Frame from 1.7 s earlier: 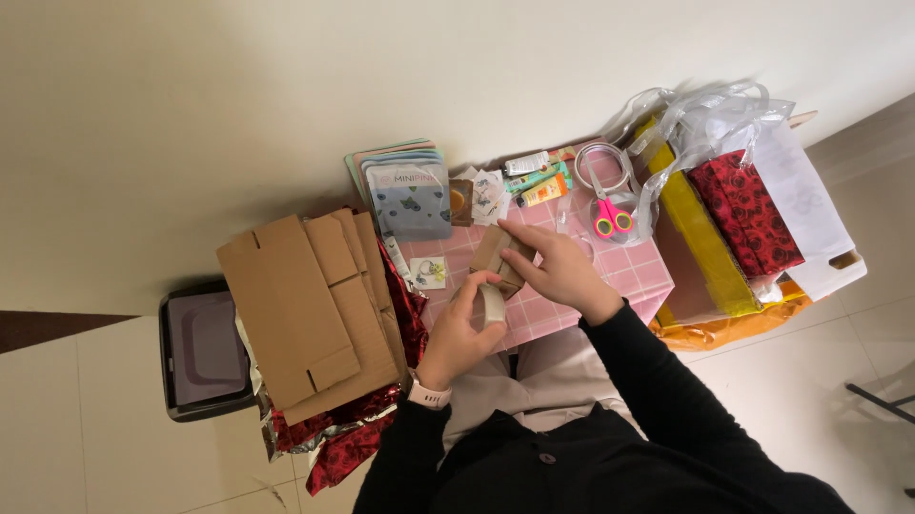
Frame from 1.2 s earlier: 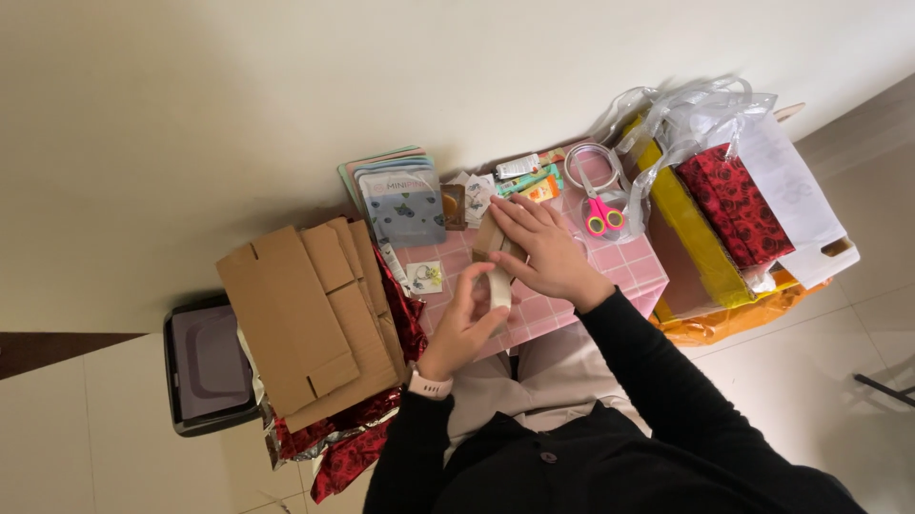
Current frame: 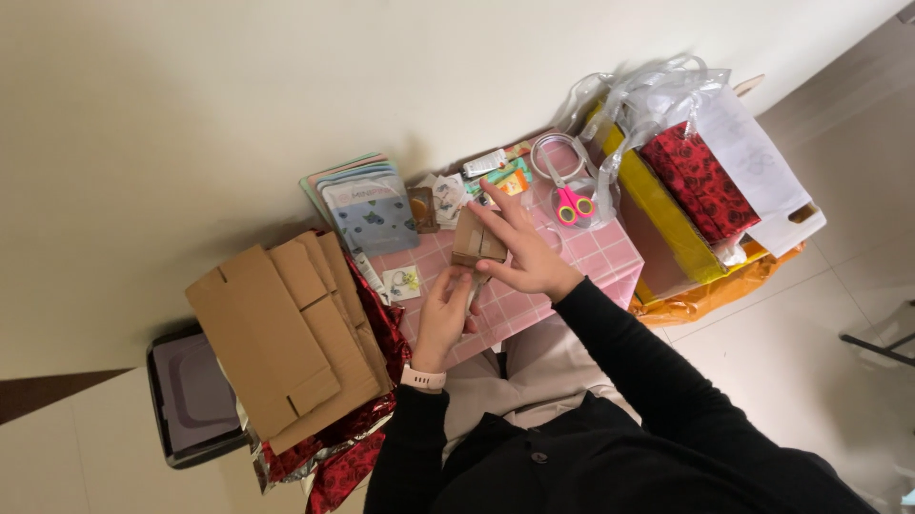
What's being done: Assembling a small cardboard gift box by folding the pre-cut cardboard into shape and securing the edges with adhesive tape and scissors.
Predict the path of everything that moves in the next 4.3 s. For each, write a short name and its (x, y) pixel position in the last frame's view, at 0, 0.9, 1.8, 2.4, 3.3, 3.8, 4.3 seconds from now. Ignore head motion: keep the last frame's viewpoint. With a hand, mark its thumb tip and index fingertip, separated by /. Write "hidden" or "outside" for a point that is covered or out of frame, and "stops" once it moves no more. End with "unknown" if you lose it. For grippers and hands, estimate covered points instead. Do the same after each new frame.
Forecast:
small cardboard box: (479, 238) (464, 252) (484, 255) (453, 269) (453, 269) (453, 269) (481, 256)
roll of clear tape: (470, 291) (472, 297) (473, 323) stops
pink-handled scissors: (569, 200) (569, 200) (569, 200) (569, 200) (580, 198) (574, 196) (440, 297)
left hand: (464, 277)/(469, 273) (486, 287)/(441, 257) (450, 298)/(421, 280) (530, 246)/(521, 209) (596, 203)/(589, 183) (600, 200)/(591, 163) (426, 306)/(394, 294)
right hand: (477, 267)/(467, 204) (469, 277)/(465, 224) (426, 307)/(418, 262) (522, 235)/(524, 197) (600, 201)/(594, 180) (573, 211)/(572, 178) (459, 311)/(435, 284)

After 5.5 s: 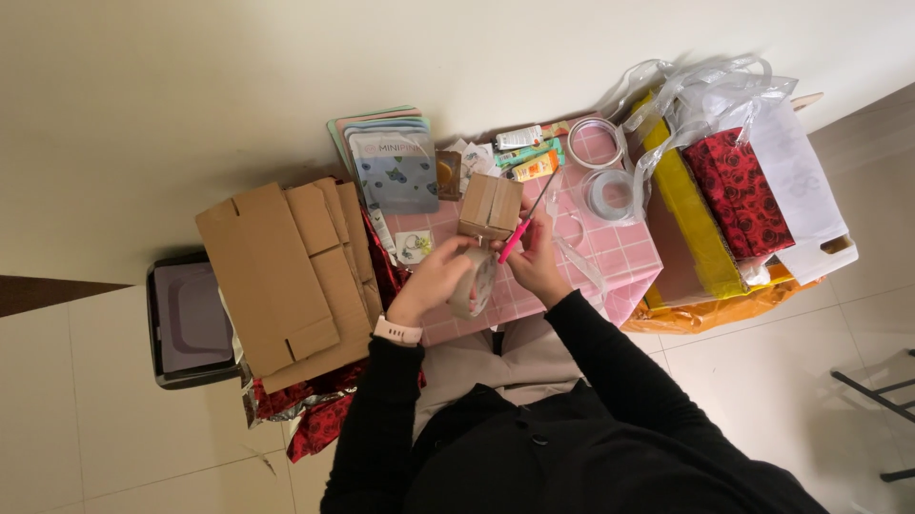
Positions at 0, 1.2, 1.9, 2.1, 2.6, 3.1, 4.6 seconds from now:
roll of clear tape: (473, 284) (463, 275) (463, 280) (463, 279) (451, 295) (497, 307) (596, 202)
pink-handled scissors: (523, 226) (546, 268) (532, 266) (526, 265) (544, 294) (552, 284) (636, 214)
left hand: (471, 262)/(480, 244) (473, 239)/(477, 236) (472, 243)/(475, 243) (471, 242)/(473, 242) (454, 262)/(455, 256) (509, 276)/(507, 272) (591, 167)/(588, 170)
right hand: (492, 245)/(521, 219) (554, 298)/(560, 296) (536, 294)/(548, 286) (527, 292)/(543, 286) (548, 333)/(546, 319) (551, 327)/(560, 313) (638, 217)/(639, 204)

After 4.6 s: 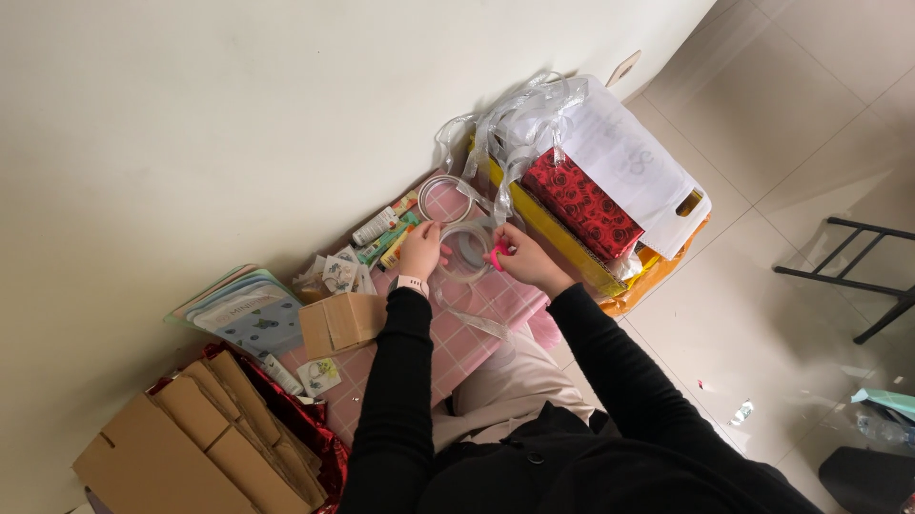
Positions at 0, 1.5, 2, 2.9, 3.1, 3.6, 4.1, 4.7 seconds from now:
left hand: (440, 226)/(443, 226) (348, 365)/(341, 353) (311, 376)/(299, 353) (332, 364)/(326, 350) (340, 363)/(328, 352) (335, 373)/(327, 359) stops
right hand: (497, 257)/(492, 245) (407, 315)/(411, 271) (331, 365)/(321, 337) (339, 369)/(327, 338) (338, 373)/(328, 338) (339, 369)/(332, 338) (336, 377)/(328, 349) (339, 379)/(334, 344)

